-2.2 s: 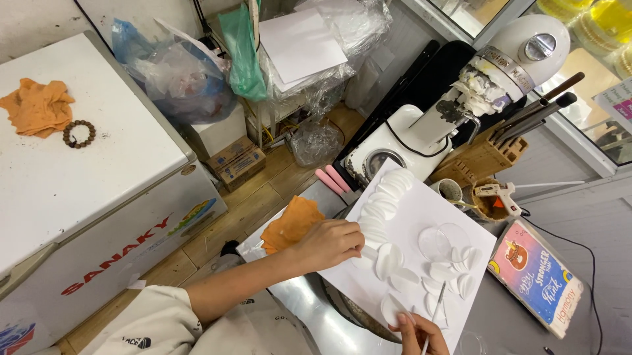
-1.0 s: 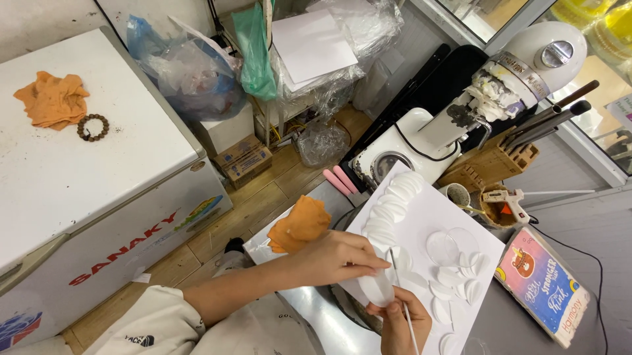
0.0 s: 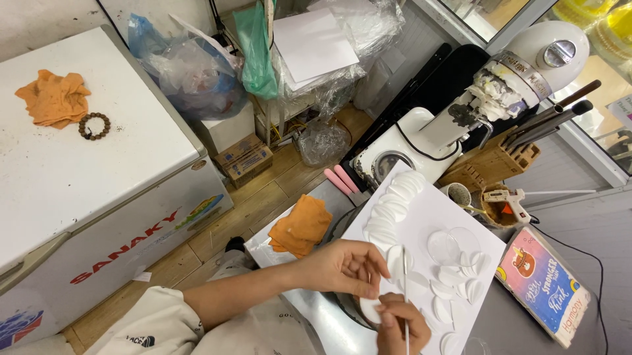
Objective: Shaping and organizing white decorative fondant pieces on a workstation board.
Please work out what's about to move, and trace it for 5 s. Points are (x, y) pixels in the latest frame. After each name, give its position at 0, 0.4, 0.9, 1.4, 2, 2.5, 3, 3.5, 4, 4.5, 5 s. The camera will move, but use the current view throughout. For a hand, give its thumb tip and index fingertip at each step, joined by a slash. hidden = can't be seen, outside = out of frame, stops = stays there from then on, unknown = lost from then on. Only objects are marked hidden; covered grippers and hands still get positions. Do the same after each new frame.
thin white-handled brush: (406, 301) (420, 309) (420, 304) (414, 306) (423, 314) (506, 280) (500, 263) (415, 315) (461, 332) (497, 269) (431, 312)
white fondant disc: (373, 307) (386, 297) (393, 291) (384, 299) (382, 291) (361, 257) (361, 253) (383, 285) (382, 282) (372, 275) (372, 275)
left hand: (373, 295)/(385, 279) (376, 294)/(371, 290) (378, 309)/(376, 289) (367, 316)/(374, 288) (362, 300)/(381, 275) (345, 247)/(364, 246) (344, 241)/(362, 243) (366, 266)/(384, 271) (369, 279)/(387, 256) (359, 295)/(383, 250) (361, 282)/(396, 250)
right hand: (385, 314)/(383, 312) (392, 301)/(399, 292) (403, 294)/(410, 280) (387, 301)/(394, 281) (380, 303)/(389, 300) (509, 278)/(493, 269) (505, 255)/(489, 254) (420, 331)/(405, 304) (448, 311)/(446, 308) (480, 255)/(485, 253) (408, 290)/(404, 278)

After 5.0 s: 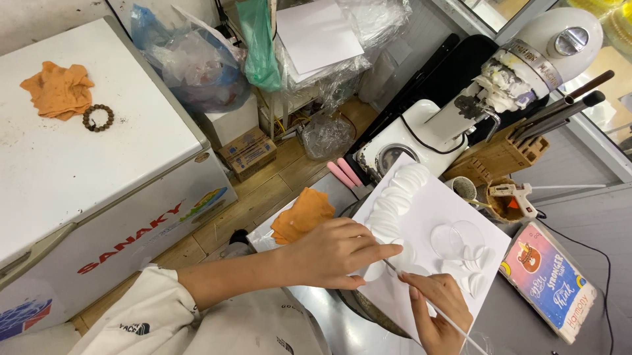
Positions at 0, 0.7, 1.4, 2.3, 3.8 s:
thin white-handled brush: (434, 308) (420, 312) (428, 318) (405, 305) (411, 309)
white fondant disc: (375, 269) (394, 298) (411, 297) (391, 276) (389, 283)
left hand: (364, 277)/(400, 245) (380, 305)/(410, 270) (374, 250)/(364, 242) (380, 270)/(374, 270) (380, 283)/(375, 265)
right hand: (411, 286)/(408, 274) (402, 305)/(399, 294) (414, 306)/(413, 304) (390, 285)/(388, 282) (379, 299)/(386, 292)

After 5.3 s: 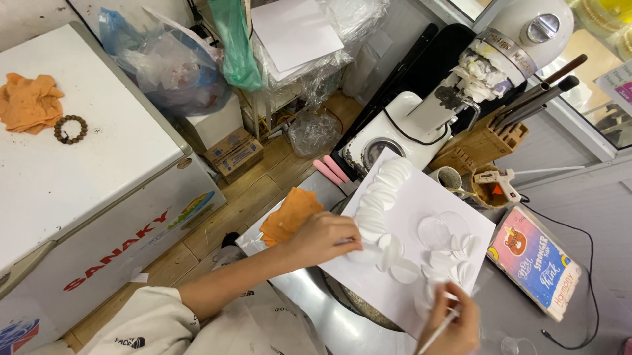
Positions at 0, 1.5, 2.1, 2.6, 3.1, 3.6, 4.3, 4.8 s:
thin white-handled brush: (446, 321) (411, 310) (406, 311) (401, 311) (400, 301) (402, 301) (415, 300) (405, 302)
white fondant disc: (363, 253) (385, 284) (383, 281) (380, 284) (373, 295) (375, 290) (384, 291) (376, 285)
left hand: (361, 248)/(353, 242) (374, 271)/(377, 262) (380, 273)/(399, 259) (373, 268)/(378, 264) (368, 294)/(367, 286) (373, 290)/(368, 281) (363, 305)/(372, 280) (358, 299)/(367, 275)
right hand: (440, 287)/(447, 284) (401, 301)/(399, 292) (398, 294)/(394, 282) (399, 297)/(392, 285) (379, 298)/(382, 296) (387, 296)/(384, 293) (397, 284)/(399, 281) (400, 293)/(392, 276)

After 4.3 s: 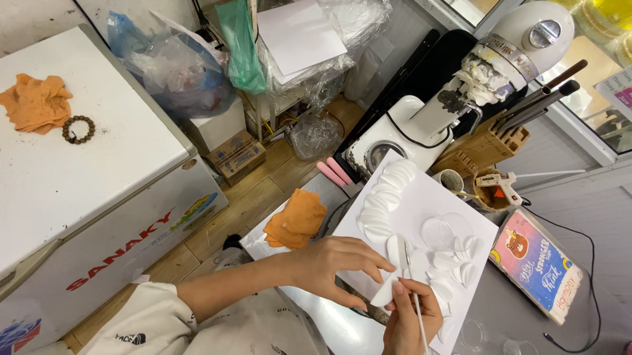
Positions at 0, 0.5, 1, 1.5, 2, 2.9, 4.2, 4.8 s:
thin white-handled brush: (416, 301) (405, 302) (399, 299) (462, 311) (484, 242) (411, 308) (425, 304) (425, 310)
white fondant disc: (385, 291) (377, 285) (376, 291) (365, 265) (356, 258) (375, 281) (364, 266) (364, 266)
left hand: (364, 304)/(374, 280) (360, 299)/(368, 274) (355, 298)/(371, 279) (351, 254)/(369, 252) (341, 245)/(359, 248) (360, 263)/(378, 269) (356, 272)/(388, 233) (360, 275)/(393, 239)
right hand: (398, 285)/(399, 282) (401, 293)/(392, 277) (369, 304)/(383, 287) (450, 292)/(449, 273) (468, 233)/(472, 234) (418, 318)/(409, 297) (418, 295)/(411, 285) (401, 294)/(396, 289)

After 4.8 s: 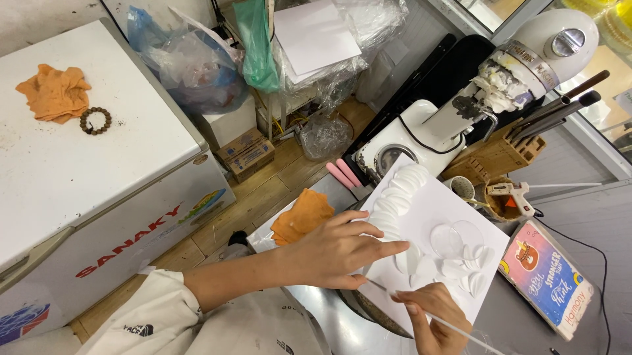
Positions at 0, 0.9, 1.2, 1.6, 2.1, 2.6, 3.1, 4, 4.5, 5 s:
thin white-handled brush: (434, 317) (406, 325) (431, 318) (423, 309) (418, 305) (419, 305) (418, 305) (418, 310) (441, 326) (449, 333)
white fondant disc: (375, 269) (384, 309) (410, 305) (406, 287) (403, 280) (404, 279) (400, 278) (389, 293) (407, 303) (410, 306)
left hand: (369, 277)/(407, 243) (366, 321)/(396, 289) (389, 248)/(382, 239) (396, 269)/(385, 264) (394, 276)/(383, 276) (393, 281)/(384, 278) (391, 281)/(389, 270) (382, 287)/(382, 270) (378, 251)/(374, 241) (383, 238)/(382, 230)
right hand: (411, 298)/(405, 293) (386, 318)/(387, 314) (414, 315)/(414, 314) (412, 298)/(410, 295) (402, 290)/(403, 288) (400, 289)/(404, 288) (398, 289)/(405, 288) (393, 292)/(395, 294) (419, 309)/(423, 311) (431, 312)/(435, 321)

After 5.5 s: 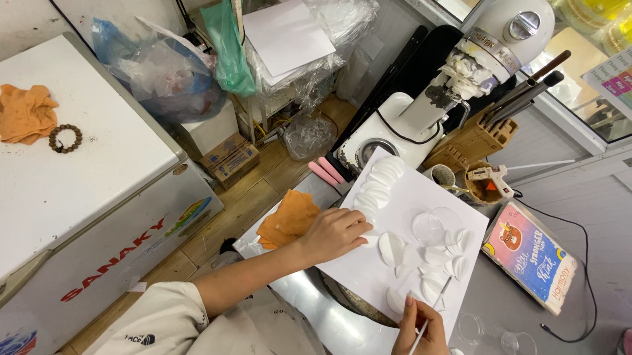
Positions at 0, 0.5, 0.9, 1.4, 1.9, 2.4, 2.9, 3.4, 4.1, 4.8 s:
thin white-handled brush: (430, 316) (412, 312) (403, 295) (425, 300) (404, 299) (414, 299) (403, 298) (395, 294) (400, 311) (398, 307)
white fondant disc: (368, 240) (369, 273) (376, 281) (400, 285) (375, 277) (396, 288) (381, 286) (370, 282) (375, 287) (364, 294)
left hand: (365, 242)/(368, 227) (366, 266)/(358, 251) (363, 274)/(363, 259) (358, 248)/(349, 241) (365, 269)/(371, 256) (365, 264)/(351, 247) (370, 283)/(378, 273) (361, 272)/(373, 268) (360, 272)/(374, 272) (361, 289)/(358, 284)
right hand: (409, 299)/(413, 305) (394, 290)/(403, 280) (383, 286)/(390, 280) (408, 289)/(410, 286) (384, 285)/(392, 277) (402, 292)/(400, 287) (378, 284)/(388, 284) (375, 284)/(379, 279) (399, 293)/(381, 283) (375, 296)/(384, 295)

